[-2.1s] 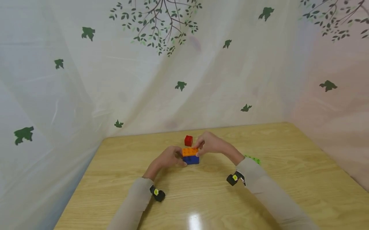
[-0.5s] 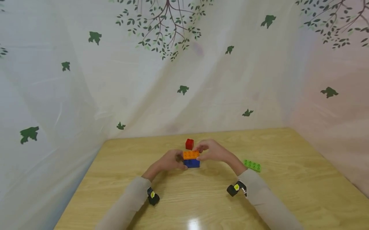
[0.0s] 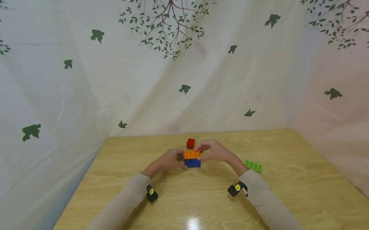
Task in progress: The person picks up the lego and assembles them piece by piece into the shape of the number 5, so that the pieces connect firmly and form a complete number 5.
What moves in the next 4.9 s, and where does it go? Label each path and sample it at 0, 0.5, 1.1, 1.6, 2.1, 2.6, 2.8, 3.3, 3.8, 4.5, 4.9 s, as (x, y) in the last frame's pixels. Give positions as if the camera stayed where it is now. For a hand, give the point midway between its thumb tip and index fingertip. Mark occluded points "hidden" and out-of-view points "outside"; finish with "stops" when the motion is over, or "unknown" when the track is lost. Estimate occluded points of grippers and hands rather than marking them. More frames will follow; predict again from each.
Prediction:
left hand: (188, 163) (183, 148) (187, 141) (189, 142) (189, 143) (189, 145) (189, 144) (189, 143) (184, 140) (182, 140) (184, 144)

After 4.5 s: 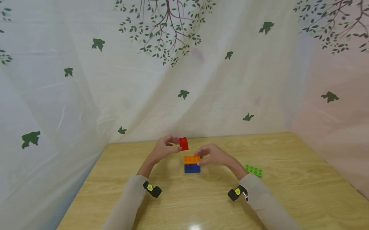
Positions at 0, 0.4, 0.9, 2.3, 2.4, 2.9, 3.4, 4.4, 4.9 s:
red square lego brick: (183, 144) (184, 148) (186, 151) stops
left hand: (181, 144) (183, 148) (185, 151) (186, 154) stops

